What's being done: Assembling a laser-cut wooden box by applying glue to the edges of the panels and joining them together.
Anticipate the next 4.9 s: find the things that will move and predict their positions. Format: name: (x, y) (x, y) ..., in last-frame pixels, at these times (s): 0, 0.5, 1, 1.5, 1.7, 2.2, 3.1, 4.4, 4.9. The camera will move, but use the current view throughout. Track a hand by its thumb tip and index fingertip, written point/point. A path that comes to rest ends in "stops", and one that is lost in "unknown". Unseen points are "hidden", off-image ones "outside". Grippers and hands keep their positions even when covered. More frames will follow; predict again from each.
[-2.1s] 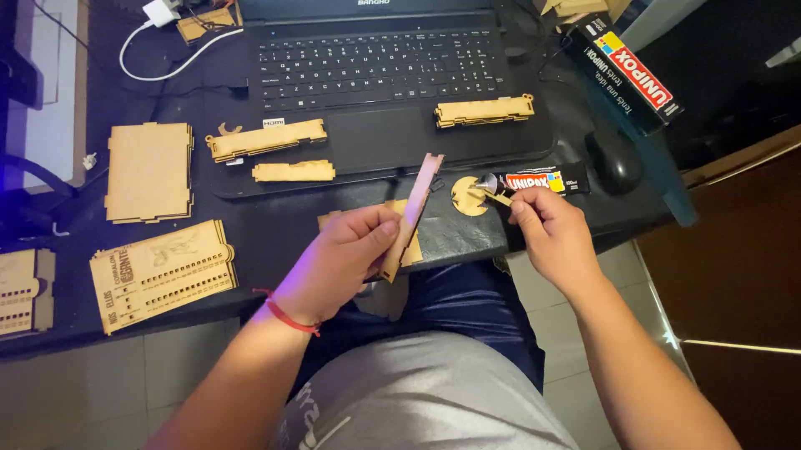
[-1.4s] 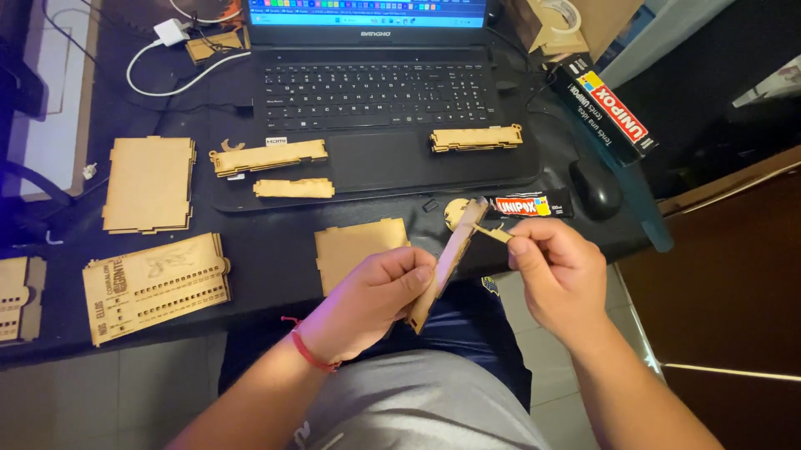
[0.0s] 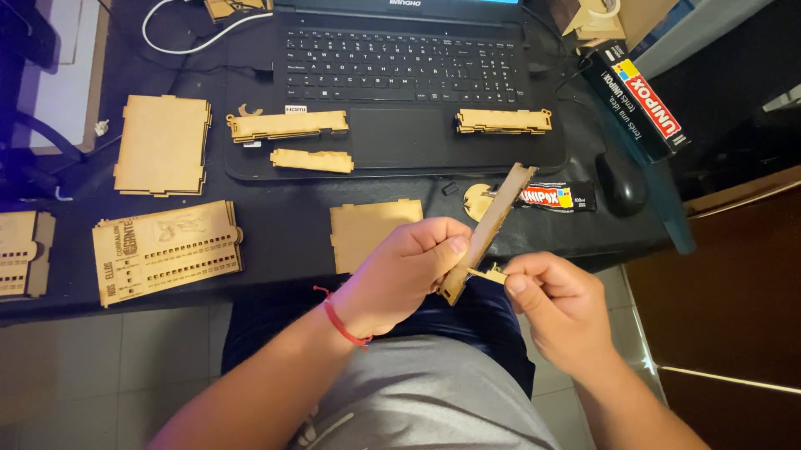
long wooden side panel with ring tab: (487, 233) (488, 236) (482, 217) (433, 203) (404, 190) (391, 193) (393, 196) (412, 196) (413, 197)
small wooden glue applicator stick: (492, 275) (539, 266) (518, 271) (523, 222) (511, 216) stops
rectangular wooden base panel: (370, 231) (370, 231) (370, 231) (370, 231) (370, 231) (370, 231) (388, 231) (405, 225) (411, 220)
left hand: (462, 240)/(457, 267) (461, 245)/(469, 266) (447, 236)/(462, 243) (408, 214)/(406, 218) (367, 192)/(363, 203) (355, 182)/(350, 200) (364, 185)/(355, 195) (385, 193)/(374, 202) (392, 201)/(374, 205)
right hand: (512, 277)/(506, 284) (564, 280)/(563, 274) (535, 276)/(532, 274) (546, 228)/(545, 227) (522, 220)/(523, 221) (393, 314)/(390, 270) (372, 306)/(366, 258) stops

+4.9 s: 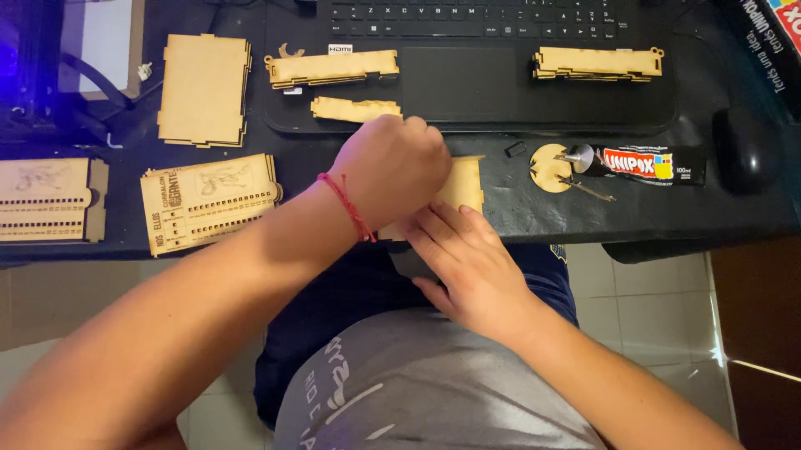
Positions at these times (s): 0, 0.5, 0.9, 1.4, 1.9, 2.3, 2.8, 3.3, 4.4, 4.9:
long wooden side panel with ring tab: (463, 159) (464, 159) (459, 157) (454, 160) (453, 161) (456, 159) (473, 169) (442, 155) stops
short notched wooden side panel: (354, 109) (354, 109) (325, 112) (316, 148) stops
rectangular wooden base panel: (456, 191) (448, 189) (415, 205) (417, 211) (423, 208) (423, 206) (437, 202) (445, 189) stops
left hand: (438, 163)/(417, 167) (426, 163)/(416, 176) (426, 140)/(421, 156) (427, 146)/(421, 152) (425, 151)/(416, 162) (428, 157)/(415, 152) (436, 157)/(433, 171) (451, 132)/(433, 125) (290, 195)/(276, 207) (303, 154)/(271, 152)
right hand: (408, 274)/(399, 225) (411, 276)/(400, 222) (414, 281)/(401, 229) (424, 270)/(404, 224) (422, 279)/(403, 227) (419, 282)/(404, 226) (424, 273)/(417, 218) (435, 255)/(422, 213) (580, 172)/(581, 131) (523, 288)/(514, 265)

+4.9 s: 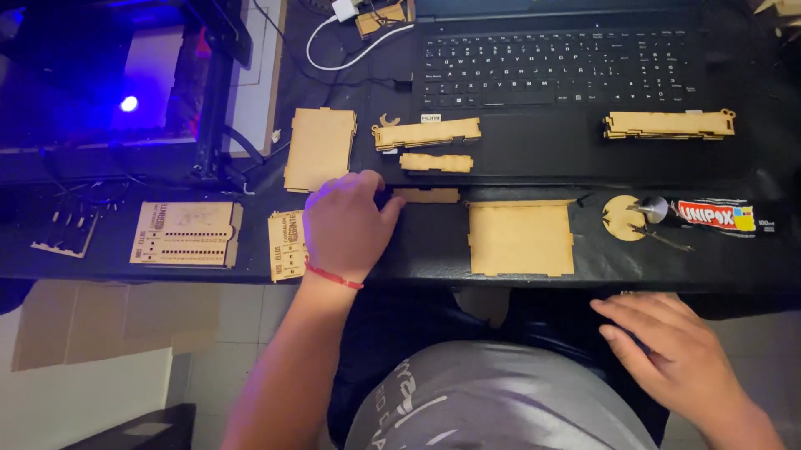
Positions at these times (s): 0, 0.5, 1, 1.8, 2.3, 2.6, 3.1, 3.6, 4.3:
short notched wooden side panel: (425, 195) (427, 195) (430, 197) (438, 206) (505, 331) (573, 370) (632, 357) (556, 315) (634, 234)
left hand: (401, 201)/(376, 199) (401, 200)/(387, 199) (389, 191)/(392, 216) (404, 213)/(408, 219) (473, 349)/(473, 344) (550, 391)/(574, 378) (583, 356)/(599, 344) (552, 320)/(558, 310) (630, 229)/(623, 235)
right hand: (605, 333)/(595, 309) (584, 342)/(573, 317) (567, 348)/(555, 323) (570, 365)/(555, 339) (562, 368)/(565, 299) (611, 330)/(585, 321) (705, 369)/(662, 347) (569, 383)/(576, 340) (670, 241)/(674, 236)

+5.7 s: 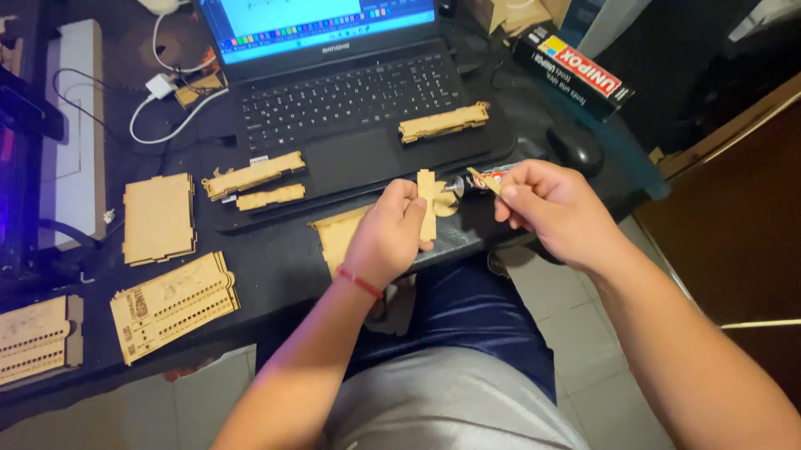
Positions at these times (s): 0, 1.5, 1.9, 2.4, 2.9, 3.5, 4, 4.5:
small wooden glue applicator stick: (488, 181) (658, 219) (507, 261) (498, 254) (505, 274) (517, 248) (535, 242) (528, 241)
short notched wooden side panel: (427, 205) (424, 301) (447, 276) (463, 286) (468, 287) (473, 296) (474, 296) (481, 304)
left hand: (417, 203)/(420, 204) (399, 285)/(409, 299) (445, 299)/(441, 326) (459, 309)/(462, 309) (459, 309)/(464, 316) (467, 318)/(475, 327) (464, 318)/(471, 323) (471, 327)/(480, 331)
right hand: (506, 190)/(500, 198) (671, 220)/(673, 196) (530, 266)/(521, 249) (529, 253)/(518, 245) (535, 278)/(522, 263) (554, 250)/(533, 241) (570, 245)/(550, 237) (563, 235)/(558, 234)

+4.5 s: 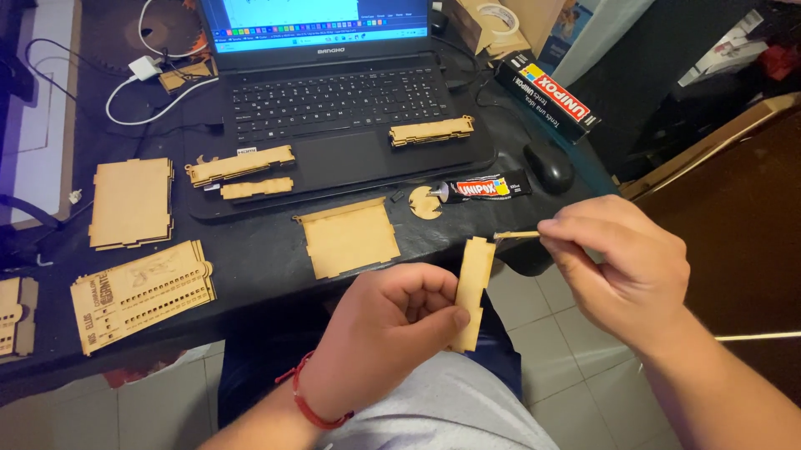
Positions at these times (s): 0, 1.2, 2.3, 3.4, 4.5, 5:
small wooden glue applicator stick: (518, 235) (515, 246) (530, 211) (527, 178) (495, 307) (492, 293)
short notched wooden side panel: (473, 292) (480, 301) (476, 306) (474, 297) (461, 270) (463, 270)
left hand: (463, 314)/(471, 317) (462, 323)/(468, 331) (464, 325)/(457, 337) (460, 319)/(455, 328) (453, 287)/(452, 300) (455, 286)/(457, 294)
right hand: (549, 232)/(545, 230) (549, 237)/(543, 237) (551, 213)/(557, 203) (551, 190)/(541, 174) (530, 314)/(510, 294) (530, 294)/(515, 283)

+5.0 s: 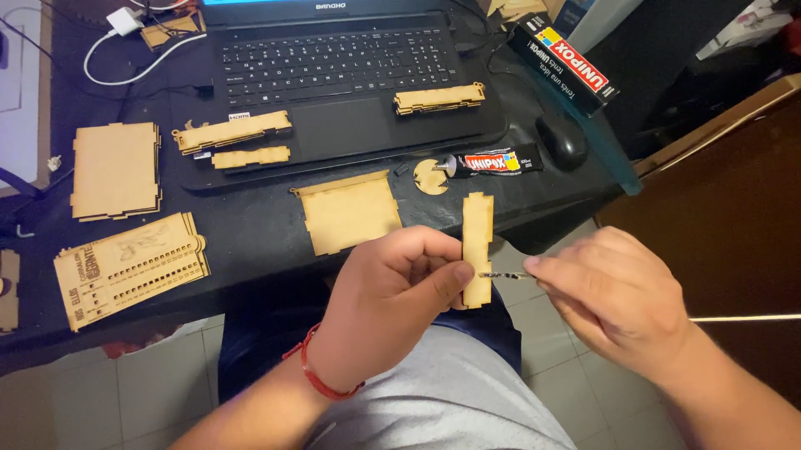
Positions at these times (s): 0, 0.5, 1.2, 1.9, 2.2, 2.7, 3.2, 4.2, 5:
small wooden glue applicator stick: (507, 275) (512, 300) (517, 287) (513, 280) (516, 274) (528, 266) (532, 283) (533, 309) (552, 267)
short notched wooden side panel: (477, 250) (475, 248) (478, 249) (478, 249) (478, 247) (479, 251) (484, 254) (486, 253) (491, 265)
left hand: (468, 267)/(470, 275) (465, 265)/(468, 274) (471, 268)/(471, 274) (468, 267)/(468, 278) (468, 265)/(469, 275) (473, 266)/(473, 272) (474, 268)/(475, 276) (478, 270)/(474, 277) (481, 282)/(475, 292)
right hand: (548, 277)/(532, 265) (554, 305)/(532, 287) (555, 291)/(538, 279) (557, 286)/(543, 279) (557, 281)/(545, 282) (565, 281)/(551, 281) (566, 300)/(561, 292) (560, 314)/(559, 310) (574, 268)/(570, 272)

